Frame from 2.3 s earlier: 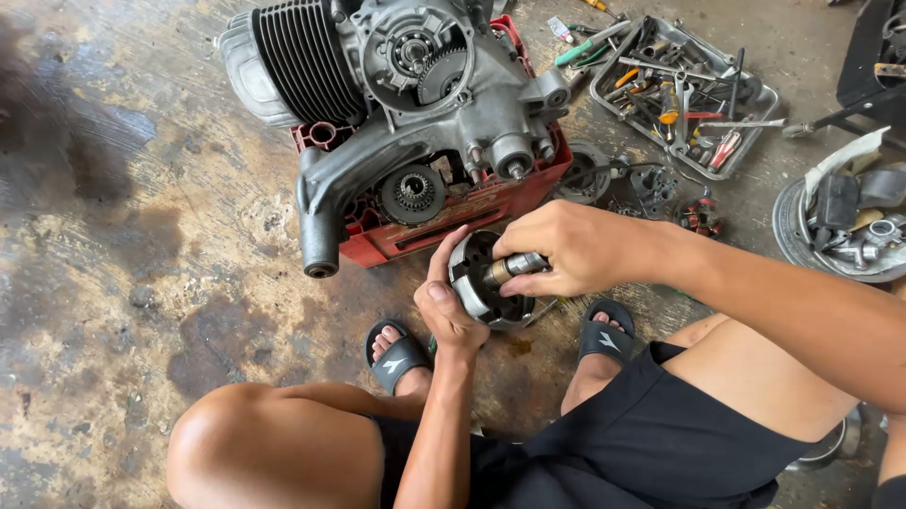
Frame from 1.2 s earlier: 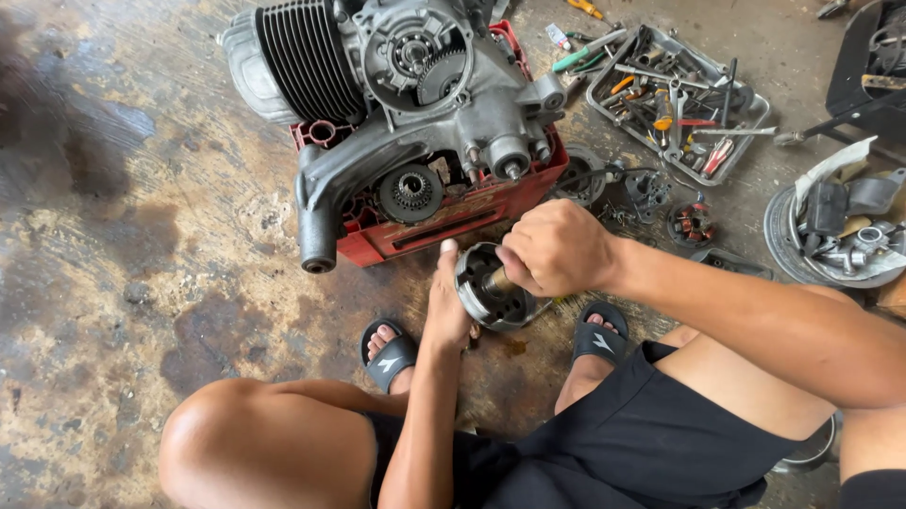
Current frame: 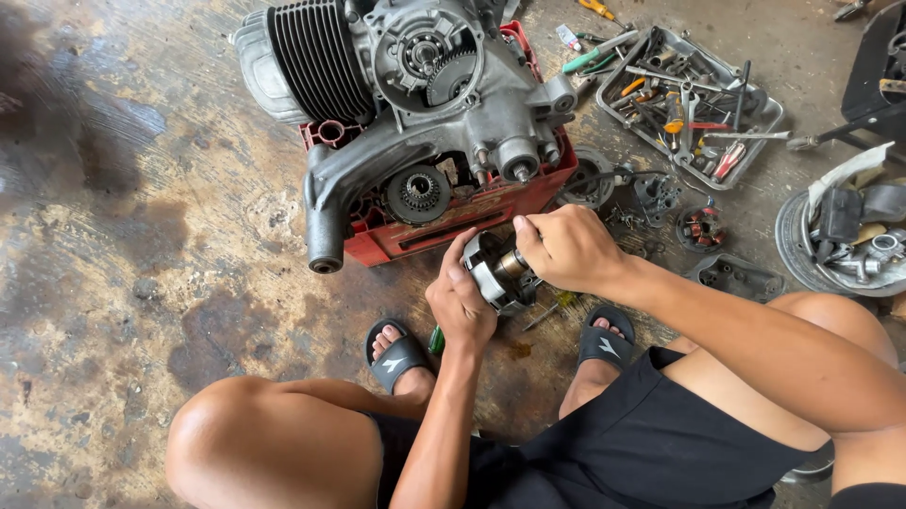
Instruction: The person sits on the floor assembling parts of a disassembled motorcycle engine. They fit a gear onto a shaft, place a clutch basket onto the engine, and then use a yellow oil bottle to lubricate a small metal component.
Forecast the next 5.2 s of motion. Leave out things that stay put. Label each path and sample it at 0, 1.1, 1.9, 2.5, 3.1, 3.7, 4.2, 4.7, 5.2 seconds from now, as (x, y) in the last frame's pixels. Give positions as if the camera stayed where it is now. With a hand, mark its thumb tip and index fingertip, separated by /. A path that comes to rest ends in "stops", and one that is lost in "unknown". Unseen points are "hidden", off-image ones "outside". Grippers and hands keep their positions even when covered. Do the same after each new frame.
metal clutch basket with shaft: (498, 271) (488, 249) stops
left hand: (454, 268)/(475, 227) (427, 237)/(490, 254) (425, 239)/(474, 228) (418, 238)/(450, 211) (427, 234)/(459, 209) (437, 242)/(443, 222) (419, 234)/(479, 227) (422, 229)/(483, 226) (421, 227)/(479, 211)
right hand: (517, 223)/(546, 251) (506, 263)/(502, 239) (497, 259)/(500, 229) (499, 262)/(497, 228) (504, 263)/(515, 228) (488, 278)/(497, 235) (495, 276)/(501, 230) (501, 283)/(510, 239) (497, 272)/(507, 224)

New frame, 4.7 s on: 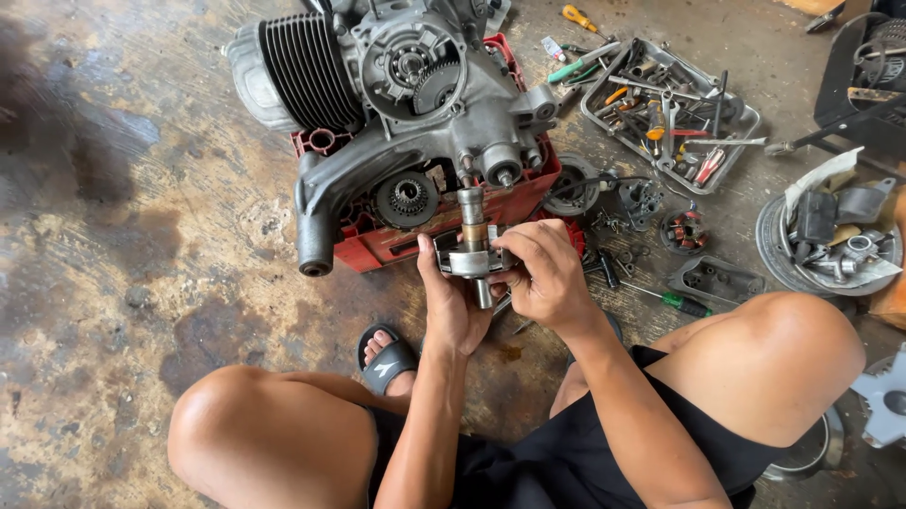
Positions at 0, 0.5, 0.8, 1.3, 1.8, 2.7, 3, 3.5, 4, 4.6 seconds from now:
left hand: (412, 233)/(472, 230) (410, 231)/(468, 215) (418, 239)/(469, 219) (411, 241)/(472, 226) (405, 238)/(474, 238) (423, 239)/(497, 254) (426, 238)/(479, 227) (437, 243)/(483, 236) (420, 244)/(484, 236) (425, 243)/(483, 232)
right hand: (488, 284)/(497, 241) (485, 274)/(494, 227) (492, 264)/(496, 236) (490, 266)/(490, 242) (483, 287)/(493, 225) (498, 272)/(503, 235) (493, 277)/(496, 235) (493, 276)/(499, 236) (497, 270)/(500, 234) (483, 283)/(492, 229)

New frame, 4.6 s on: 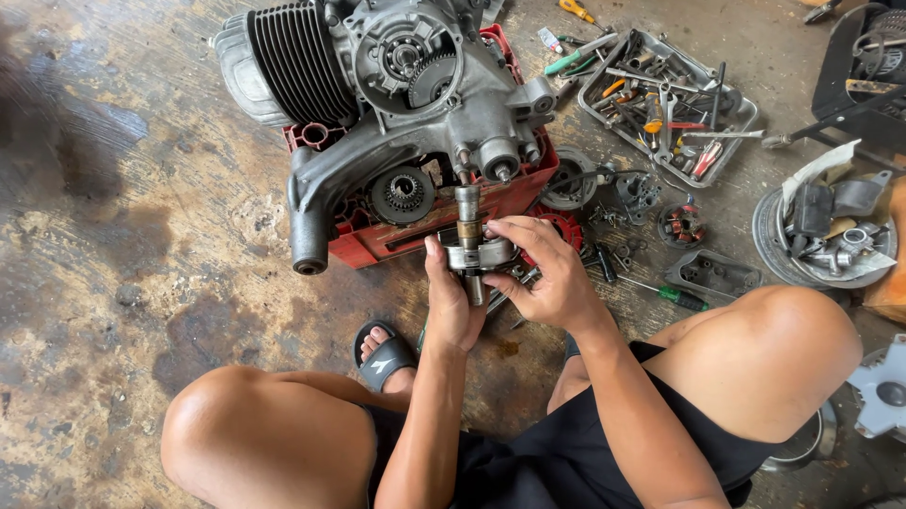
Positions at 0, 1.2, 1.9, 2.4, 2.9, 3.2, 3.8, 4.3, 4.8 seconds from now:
metal clutch basket with shaft: (473, 253) (463, 256) (488, 265) (501, 244) (509, 250) (491, 244) (476, 257) (481, 262) (451, 267)
left hand: (422, 241)/(480, 229) (399, 235)/(475, 241) (490, 246)/(487, 249) (525, 283)/(472, 207) (535, 285)/(478, 208) (506, 285)/(476, 228) (413, 268)/(473, 230) (421, 247)/(484, 232) (393, 260)/(437, 241)
right hand: (481, 281)/(489, 225) (499, 264)/(485, 223) (503, 217)/(512, 221) (541, 225)/(531, 213) (544, 234)/(539, 223) (550, 229)/(507, 189) (474, 280)/(484, 245) (482, 278)/(488, 253) (420, 232)/(414, 198)

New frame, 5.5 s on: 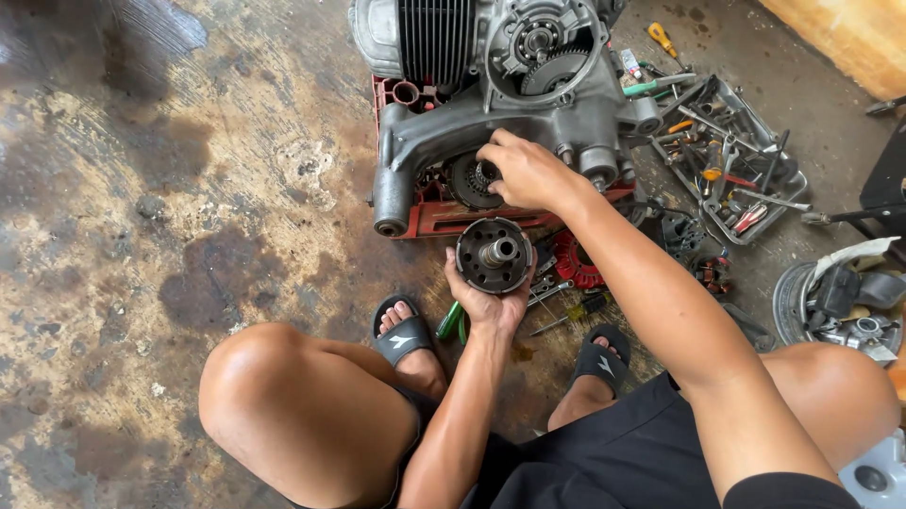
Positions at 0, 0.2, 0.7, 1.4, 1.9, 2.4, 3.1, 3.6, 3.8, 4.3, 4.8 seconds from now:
metal clutch basket with shaft: (494, 256) (492, 256) (497, 255) (522, 266) (525, 268) (533, 260) (539, 261) stops
round clutch plate with gear: (478, 180) (480, 179) (529, 176) (552, 266) (551, 266) (560, 258) (557, 260) stops
left hand: (442, 244)/(484, 234) (440, 246)/(481, 235) (442, 240)/(488, 230) (470, 233)/(528, 234) (475, 229)/(534, 229) (489, 232)/(523, 226) (518, 249)/(513, 238) (491, 254)/(531, 237) (486, 257)/(531, 234) (489, 250)/(536, 237) (493, 244)/(531, 238)
right hand: (493, 190)/(482, 162) (495, 186)/(486, 159) (541, 190)/(532, 148) (565, 287)/(552, 255) (566, 289)/(560, 253) (569, 279)/(570, 237) (558, 273)/(568, 242) (550, 288)/(571, 252) (550, 287)/(570, 252) (546, 286)/(567, 250) (551, 290)/(562, 247)

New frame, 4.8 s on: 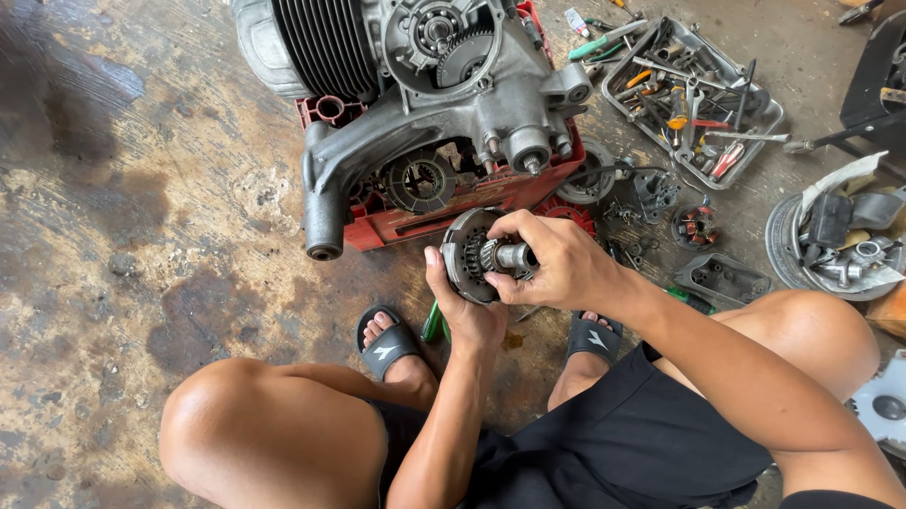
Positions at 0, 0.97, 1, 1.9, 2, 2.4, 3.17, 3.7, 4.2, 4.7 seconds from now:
metal clutch basket with shaft: (478, 256) (489, 245) (489, 244) (520, 244) (520, 243) (523, 246) (512, 247) (515, 249) (509, 251) (509, 263)
round clutch plate with gear: (486, 254) (496, 237) (496, 236) (531, 227) (531, 227) (526, 231) (517, 232) (523, 235) (516, 233) (520, 246)
left hand: (425, 244)/(464, 230) (446, 262)/(470, 231) (444, 261)/(470, 231) (522, 272)/(465, 220) (523, 272)/(467, 222) (525, 272)/(464, 222) (509, 271)/(460, 216) (504, 271)/(465, 213) (503, 280)/(475, 208) (533, 316)/(473, 214)
right hand: (490, 279)/(493, 235) (512, 258)/(506, 211) (513, 256)/(506, 210) (553, 229)/(510, 205) (553, 228)/(512, 208) (553, 189)/(516, 192) (530, 247)/(494, 206) (545, 230)/(498, 199) (528, 241)/(505, 206) (513, 247)/(518, 215)

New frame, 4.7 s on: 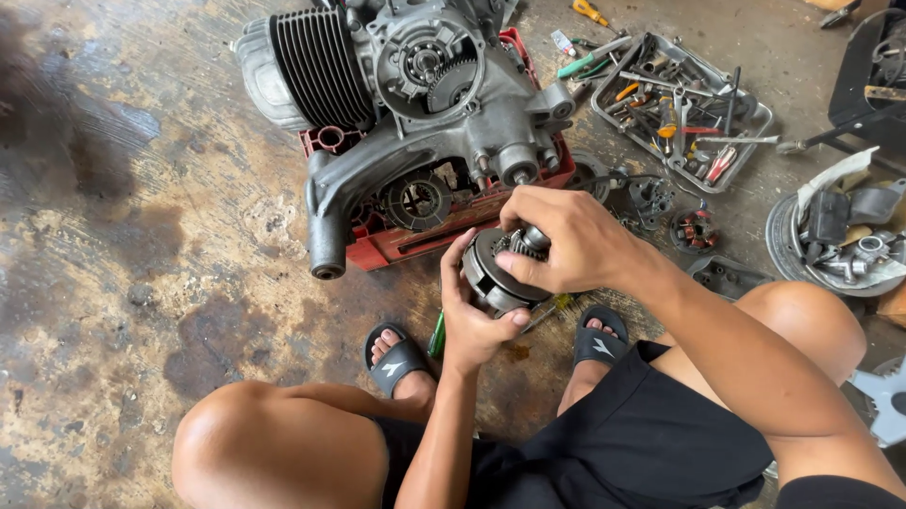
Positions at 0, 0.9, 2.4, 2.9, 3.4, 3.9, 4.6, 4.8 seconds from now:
metal clutch basket with shaft: (503, 277) (502, 285) (392, 264) (373, 266) (390, 257) (387, 259) (381, 261) (373, 269)
round clutch plate with gear: (511, 260) (509, 274) (492, 187) (413, 198) stops
left hand: (529, 327)/(466, 233) (531, 334)/(460, 233) (386, 303)/(361, 245) (361, 285)/(338, 255) (349, 277)/(363, 233) (345, 281)/(368, 234) (339, 281)/(368, 234) (336, 299)/(355, 244)
right hand: (504, 262)/(507, 231) (497, 270)/(513, 248) (489, 180)/(491, 165) (419, 209)/(413, 186) (418, 207)/(413, 182) (438, 214)/(405, 175) (422, 222)/(415, 164) (417, 207)/(416, 166)

